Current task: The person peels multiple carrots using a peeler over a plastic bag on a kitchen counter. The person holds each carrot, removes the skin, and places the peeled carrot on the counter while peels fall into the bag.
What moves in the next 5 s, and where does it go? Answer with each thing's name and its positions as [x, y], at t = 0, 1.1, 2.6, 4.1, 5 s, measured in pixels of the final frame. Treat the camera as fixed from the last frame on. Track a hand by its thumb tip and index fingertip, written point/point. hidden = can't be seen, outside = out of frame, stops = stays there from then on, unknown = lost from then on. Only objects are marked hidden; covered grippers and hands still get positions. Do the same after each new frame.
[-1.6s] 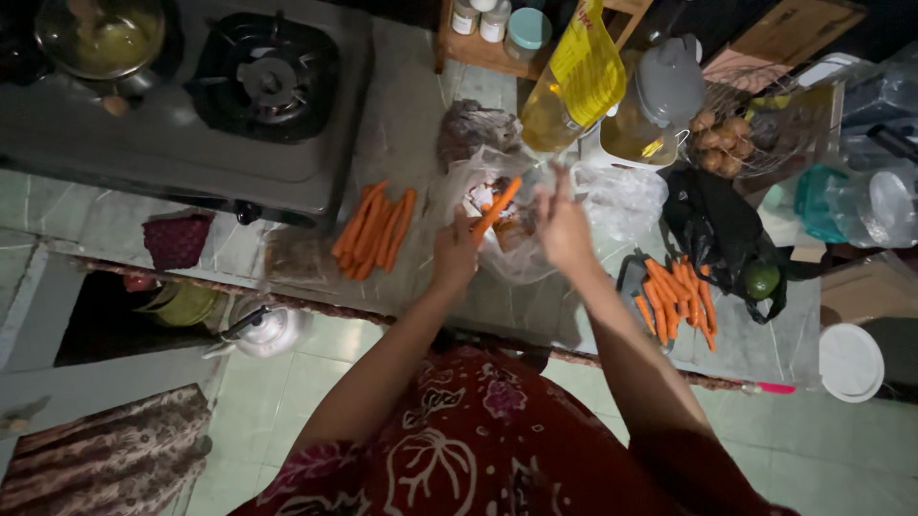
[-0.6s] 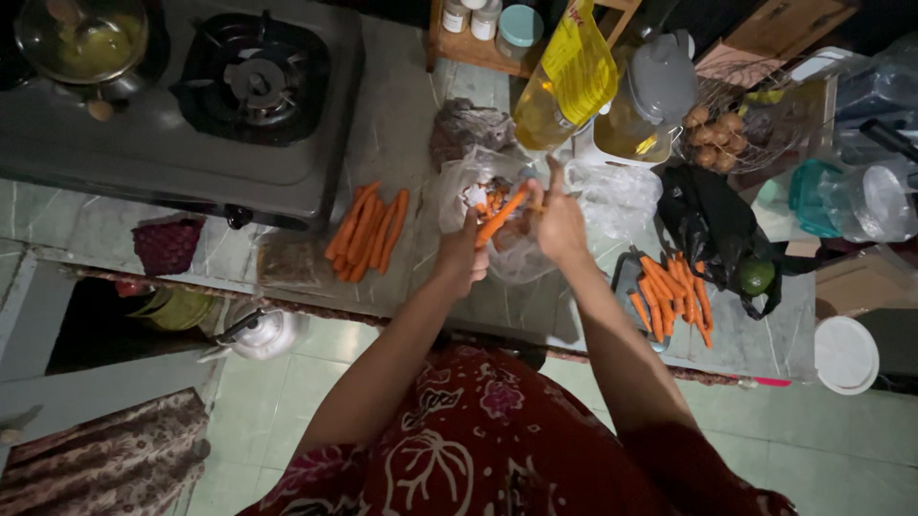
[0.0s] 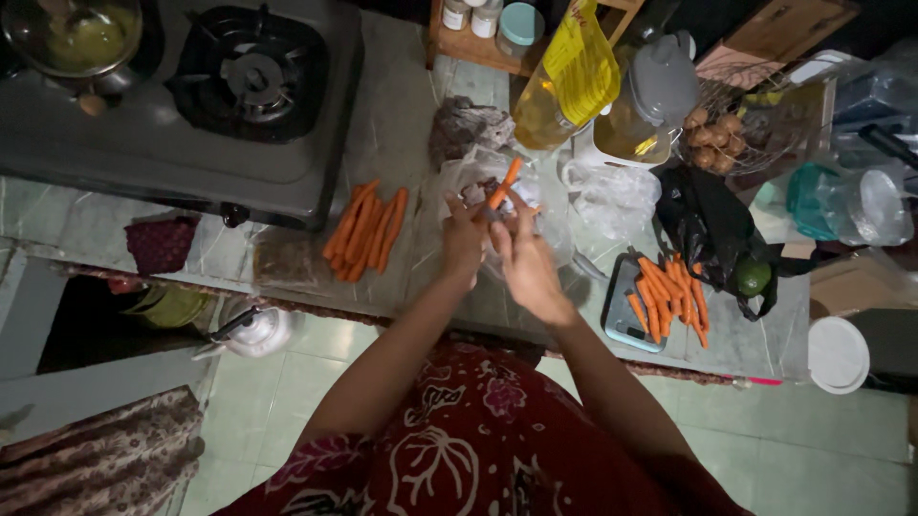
blue vegetable peeler: [501, 211] [541, 183] [524, 190] [561, 176] [546, 185]
long orange carrot: [498, 195] [504, 206] [517, 201] [514, 222] [518, 223]
left hand: [452, 196]/[494, 210] [469, 196]/[489, 213] [517, 201]/[521, 198] [507, 209]/[521, 213] [520, 212]/[534, 216]
right hand: [500, 226]/[514, 189] [533, 193]/[552, 166] [536, 199]/[550, 169] [554, 177]/[557, 175] [543, 172]/[550, 172]

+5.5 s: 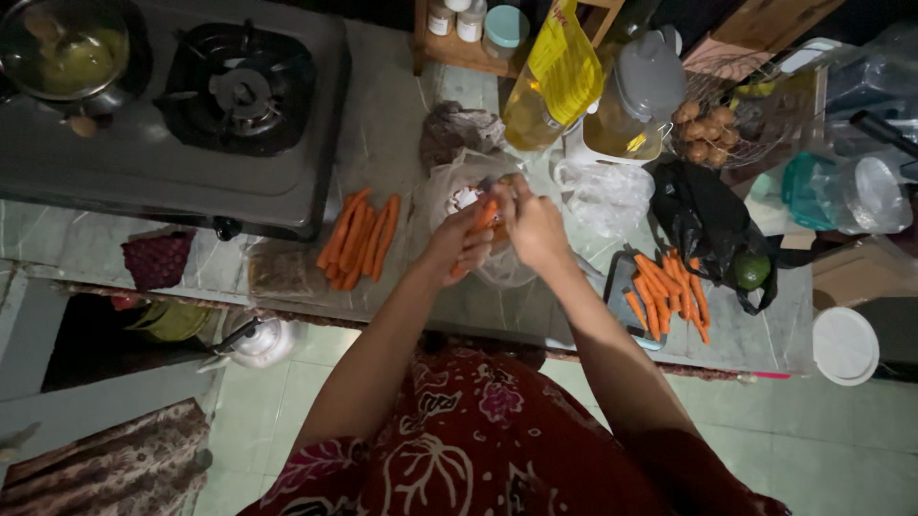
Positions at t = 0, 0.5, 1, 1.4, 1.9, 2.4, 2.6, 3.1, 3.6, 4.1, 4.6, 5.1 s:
blue vegetable peeler: [501, 189] [499, 196] [519, 182] [529, 177] [562, 242] [603, 301] [619, 255] [528, 193] [506, 177] [524, 176] [541, 173] [509, 200]
long orange carrot: [480, 226] [484, 225] [488, 218] [492, 226] [455, 241] [424, 296] [443, 287] hidden hidden hidden hidden hidden
small thin orange carrot: [637, 310] [637, 310] [637, 310] [637, 310] [637, 310] [621, 295] [587, 258] [495, 202] [491, 205] [491, 198] [505, 206] [491, 202]
left hand: [479, 205]/[497, 202] [482, 209]/[495, 209] [481, 210]/[500, 199] [485, 214]/[504, 209] [451, 242]/[458, 246] [420, 270]/[404, 266] [426, 258]/[416, 237] [490, 222]/[500, 228] [484, 222]/[494, 214] [491, 209]/[505, 219] [492, 223]/[499, 229] [485, 216]/[498, 234]
right hand: [501, 189]/[507, 180] [504, 203]/[511, 181] [524, 188]/[522, 177] [524, 178]/[528, 176] [557, 237]/[565, 227] [606, 304]/[608, 303] [587, 262]/[591, 249] [522, 212]/[531, 175] [512, 185]/[511, 183] [529, 187]/[535, 160] [535, 175]/[539, 167] [513, 211]/[519, 175]

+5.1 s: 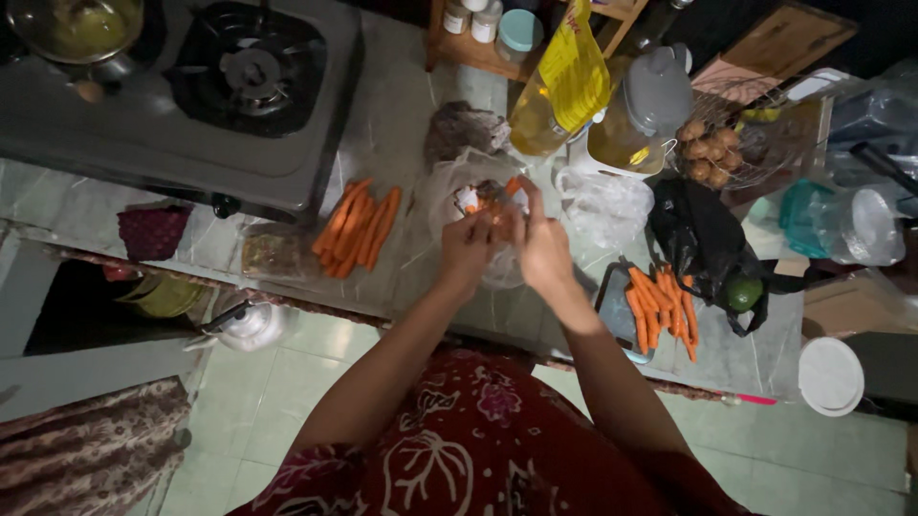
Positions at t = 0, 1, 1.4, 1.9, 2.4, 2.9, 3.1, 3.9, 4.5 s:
blue vegetable peeler: [515, 201] [546, 171] [559, 167] [531, 174] [532, 184] [543, 168] [561, 169] [563, 160] [548, 231]
small thin orange carrot: [501, 201] [506, 197] [520, 202] [512, 197] [509, 196] [519, 194] [522, 195] [520, 193] [509, 196]
left hand: [489, 215]/[500, 233] [486, 212]/[510, 215] [508, 218]/[518, 228] [500, 212]/[516, 203] [504, 203]/[512, 226] [507, 204]/[516, 224] [504, 205]/[517, 221] [496, 205]/[515, 205] [511, 204]/[520, 206]
right hand: [518, 212]/[527, 178] [544, 179]/[536, 176] [532, 177]/[536, 179] [533, 183]/[544, 165] [540, 193]/[554, 164] [546, 172]/[562, 150] [560, 172]/[576, 149] [560, 171]/[578, 149] [528, 216]/[526, 223]

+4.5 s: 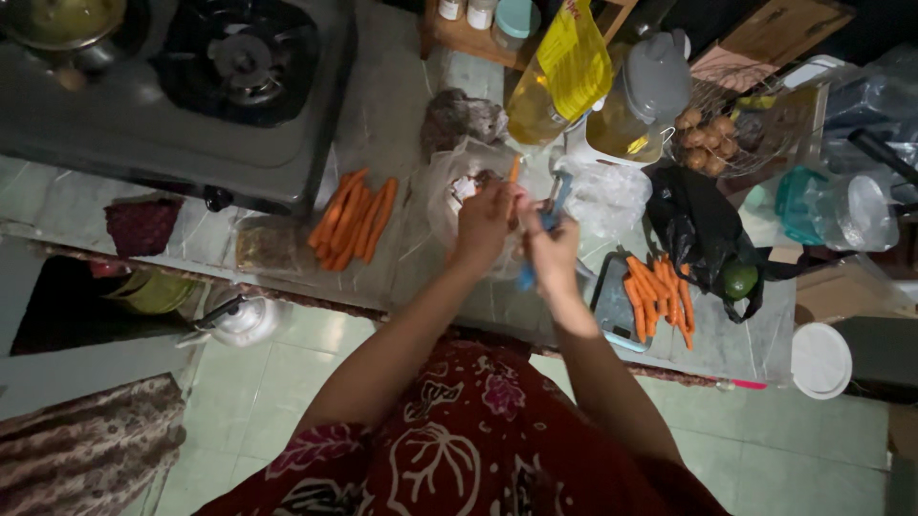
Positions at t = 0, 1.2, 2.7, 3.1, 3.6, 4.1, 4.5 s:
blue vegetable peeler: [551, 215] [545, 163] [521, 177] [544, 207] [626, 274] [606, 194] [530, 206]
small thin orange carrot: [514, 178] [517, 190] [509, 206] [449, 233] [430, 258] [447, 261] [447, 261]
medium orange carrot: hidden hidden hidden hidden [652, 282] [553, 209] [532, 196]
left hand: [513, 186]/[522, 189] [503, 203]/[511, 185] [504, 213]/[505, 210] [451, 237]/[450, 227] [425, 251]/[417, 244] [526, 236]/[532, 228] [525, 222]/[528, 233]
right hand: [531, 199]/[529, 206] [547, 175]/[553, 161] [527, 184]/[532, 173] [542, 220]/[562, 202] [629, 280]/[636, 271] [568, 196]/[577, 190] [541, 214]/[557, 175]

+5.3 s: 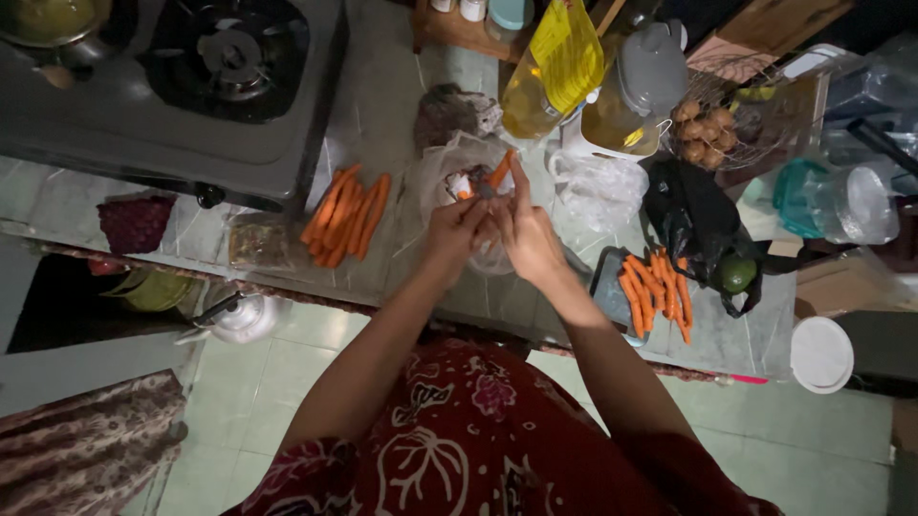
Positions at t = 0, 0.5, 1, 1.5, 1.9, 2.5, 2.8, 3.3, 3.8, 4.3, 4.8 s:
blue vegetable peeler: [489, 193] [524, 174] [544, 153] [537, 166] [503, 192] [502, 194] [548, 149] [513, 174] [498, 194] [561, 149] [586, 163]
medium orange carrot: [496, 176] [491, 182] [498, 197] [500, 196] [507, 179] [510, 179] [510, 188] [502, 190] [505, 186] [507, 204] [479, 223]
left hand: [484, 204]/[496, 215] [478, 201]/[485, 224] [472, 212]/[484, 230] [496, 210]/[499, 224] [493, 212]/[496, 213] [497, 200]/[508, 221] [489, 206]/[507, 220] [480, 203]/[499, 196] [480, 201]/[491, 214] [473, 203]/[482, 222] [471, 212]/[481, 219]
right hand: [499, 204]/[521, 155] [520, 186]/[539, 146] [540, 156]/[547, 141] [520, 173]/[529, 168] [514, 195]/[538, 156] [518, 199]/[539, 153] [543, 150]/[569, 111] [520, 178]/[546, 144] [509, 196]/[534, 154] [560, 152]/[556, 156] [573, 174]/[573, 180]

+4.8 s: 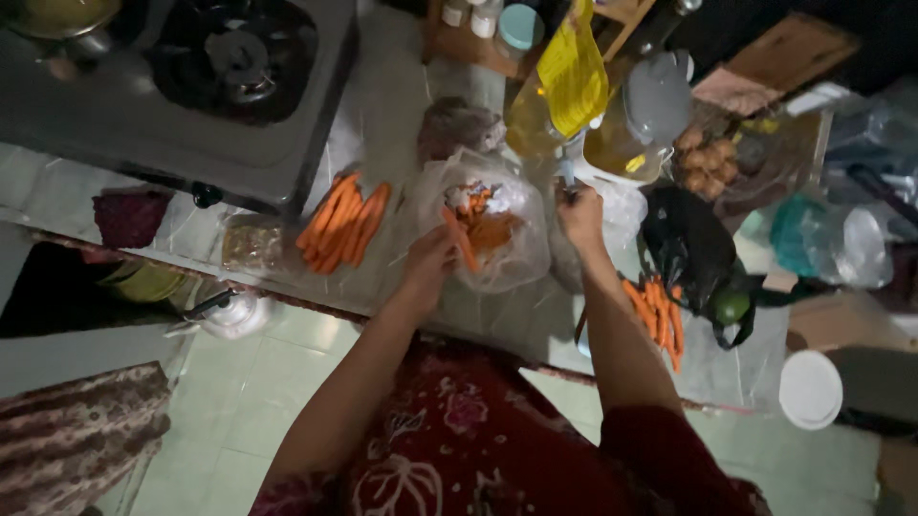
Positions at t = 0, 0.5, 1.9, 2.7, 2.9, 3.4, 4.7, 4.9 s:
blue vegetable peeler: [567, 175] [536, 180] [478, 220] [490, 200] [476, 216] [501, 223] [474, 225] [498, 208]
medium orange carrot: [460, 239] [447, 220] [473, 225] [473, 230] [463, 230] [465, 232] [467, 243] [476, 246]
left hand: [452, 229]/[462, 235] [442, 242]/[448, 227] [470, 236]/[472, 238] [460, 228]/[470, 252] [454, 225]/[464, 247] [454, 236]/[456, 250] [463, 245]/[468, 257] [464, 252]/[472, 266]
right hand: [554, 186]/[554, 191] [543, 187]/[541, 177] [490, 229]/[499, 202] [494, 205]/[492, 203] [484, 224]/[487, 200] [483, 213]/[480, 226] [481, 231]/[486, 220] [498, 223]/[505, 225]

